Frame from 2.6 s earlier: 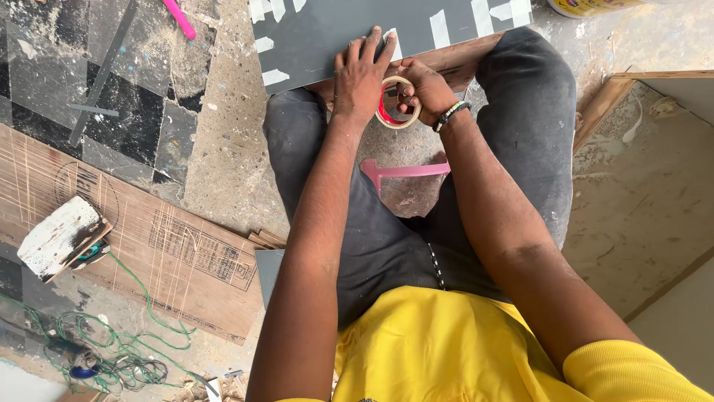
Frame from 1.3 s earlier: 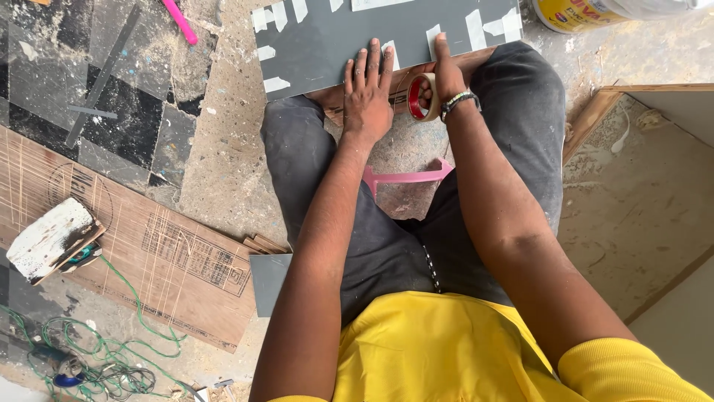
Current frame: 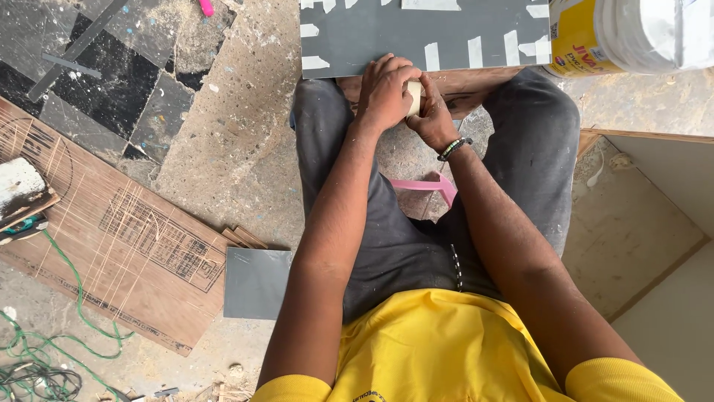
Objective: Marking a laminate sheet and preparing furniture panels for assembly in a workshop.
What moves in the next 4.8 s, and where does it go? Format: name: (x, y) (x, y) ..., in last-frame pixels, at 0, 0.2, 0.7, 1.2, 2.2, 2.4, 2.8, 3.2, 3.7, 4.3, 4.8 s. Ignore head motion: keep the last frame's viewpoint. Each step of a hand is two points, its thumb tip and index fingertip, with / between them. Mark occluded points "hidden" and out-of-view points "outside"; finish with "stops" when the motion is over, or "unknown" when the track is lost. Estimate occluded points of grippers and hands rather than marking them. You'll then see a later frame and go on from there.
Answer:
roll of masking tape: (413, 97) (411, 100) (412, 105) (412, 108) (410, 100) (400, 124) (392, 126) stops
left hand: (406, 92)/(416, 76) (405, 97)/(413, 87) (410, 90)/(406, 91) (414, 89)/(408, 91) (413, 86)/(409, 84) (405, 73)/(400, 73) (398, 60)/(394, 61) (400, 59)/(395, 57) (403, 55)/(387, 30) (397, 87)/(393, 52) (389, 85)/(391, 50)
right hand: (410, 119)/(426, 72) (410, 123)/(415, 71) (408, 125)/(422, 73) (399, 125)/(408, 74) (408, 107)/(417, 72) (397, 105)/(391, 94) (395, 97)/(387, 102) (395, 98)/(385, 102) (397, 92)/(388, 103) (394, 87)/(382, 102) (399, 90)/(387, 95)

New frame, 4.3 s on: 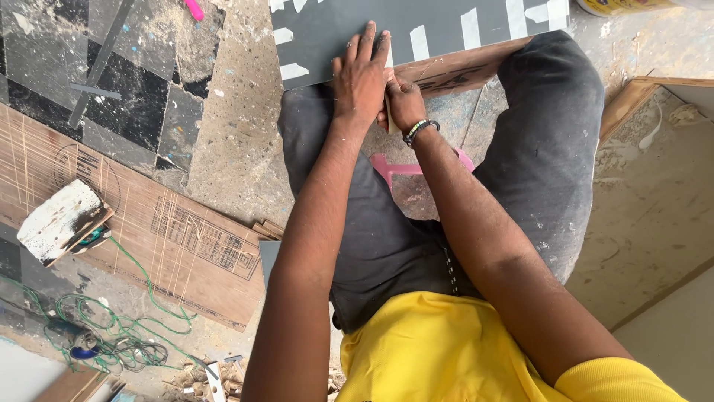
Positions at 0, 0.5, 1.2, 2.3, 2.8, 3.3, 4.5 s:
roll of masking tape: (389, 109) (392, 113) (389, 114) (402, 117) (399, 113) (405, 101) (374, 112)
left hand: (392, 72)/(383, 32) (386, 68)/(382, 29) (387, 70)/(386, 34) (381, 69)/(393, 36) (377, 71)/(393, 41) (383, 70)/(391, 38) (309, 74)/(303, 67)
right hand: (389, 71)/(379, 90) (394, 75)/(382, 82) (400, 76)/(384, 83) (417, 85)/(395, 82) (410, 81)/(395, 80) (423, 72)/(406, 74) (361, 123)/(377, 78)

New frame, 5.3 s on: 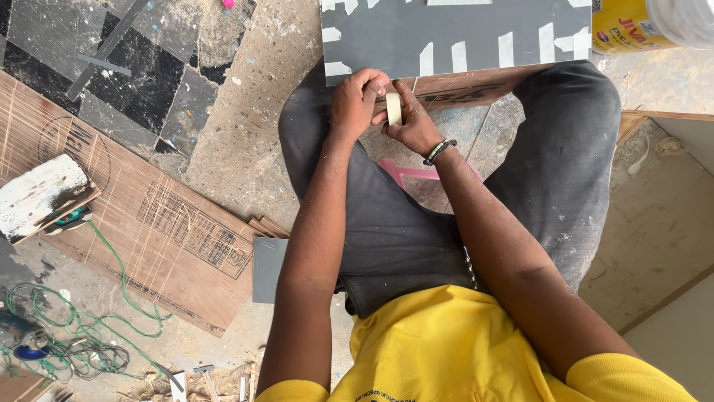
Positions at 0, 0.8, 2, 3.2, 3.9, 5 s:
roll of masking tape: (394, 109) (487, 47) (442, 92) (419, 167) (417, 160) (429, 140)
left hand: (383, 77)/(384, 81) (399, 92)/(417, 66) (401, 120)/(445, 110) (456, 217)/(466, 196) (426, 189)/(473, 201) (449, 152)/(458, 184)
right hand: (387, 128)/(399, 81) (473, 47)/(510, 10) (438, 99)/(450, 65) (414, 180)/(398, 160) (416, 165)/(400, 156) (414, 148)/(406, 138)

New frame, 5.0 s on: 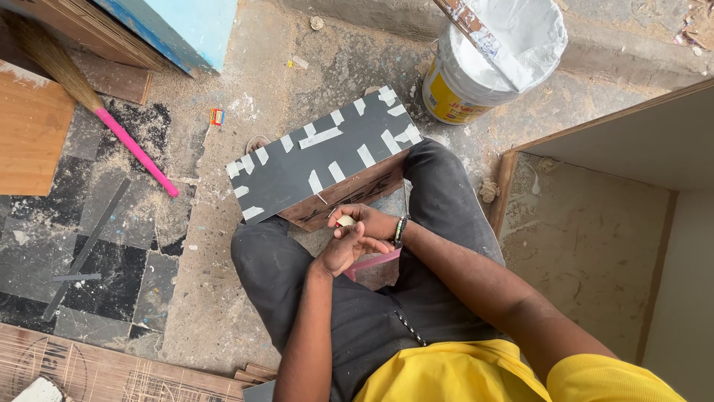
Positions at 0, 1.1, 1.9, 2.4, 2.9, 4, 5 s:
roll of masking tape: (346, 223) (342, 204) (354, 188) (361, 188) (357, 184) stops
left hand: (356, 225)/(381, 247) (337, 205)/(358, 218) (350, 209)/(348, 200) (358, 213)/(352, 200) (342, 204)/(347, 191) (337, 206)/(338, 205) (332, 207)/(331, 201)
right hand: (336, 234)/(329, 230) (333, 228)/(332, 234) (338, 212)/(333, 204) (337, 208)/(346, 208) (342, 198)/(341, 200) (340, 208)/(341, 201) (344, 204)/(341, 207)

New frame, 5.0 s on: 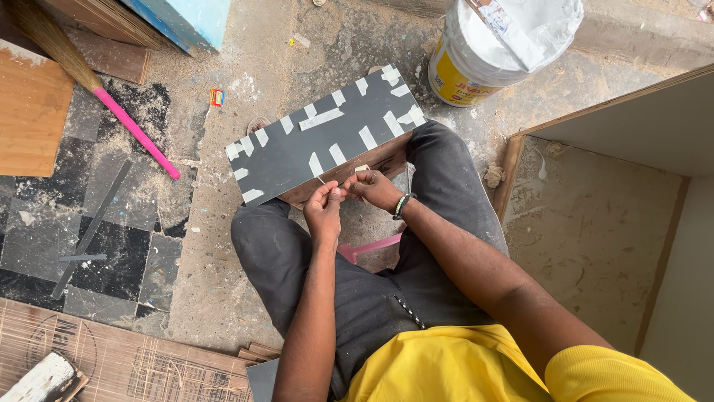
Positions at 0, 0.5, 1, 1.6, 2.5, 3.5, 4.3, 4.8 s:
left hand: (338, 189)/(337, 183) (331, 186)/(338, 185) (336, 189)/(337, 185) (333, 185)/(336, 183) (336, 189)/(340, 183) (344, 185)/(345, 185) (345, 185)/(345, 183) (336, 184)/(351, 191)

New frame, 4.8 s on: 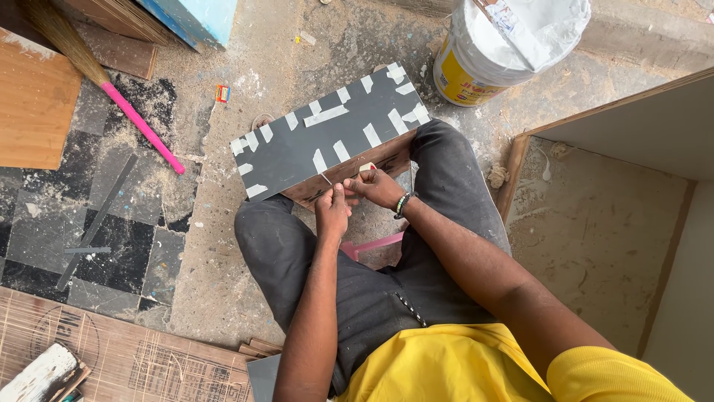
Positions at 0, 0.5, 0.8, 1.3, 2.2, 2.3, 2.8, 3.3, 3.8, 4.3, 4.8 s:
roll of masking tape: (367, 169) (363, 171) (361, 168) (361, 169) (359, 167) (358, 167) (368, 161) (360, 168) (358, 184) stops
left hand: (339, 183)/(354, 190) (352, 184)/(359, 195) (346, 183)/(352, 193) (343, 184)/(354, 197) (335, 185)/(342, 184) (333, 185)/(341, 184) (340, 184)/(344, 186) (341, 188)/(343, 187) (350, 196)/(349, 195) (348, 194)/(347, 197) (339, 190)/(347, 195)

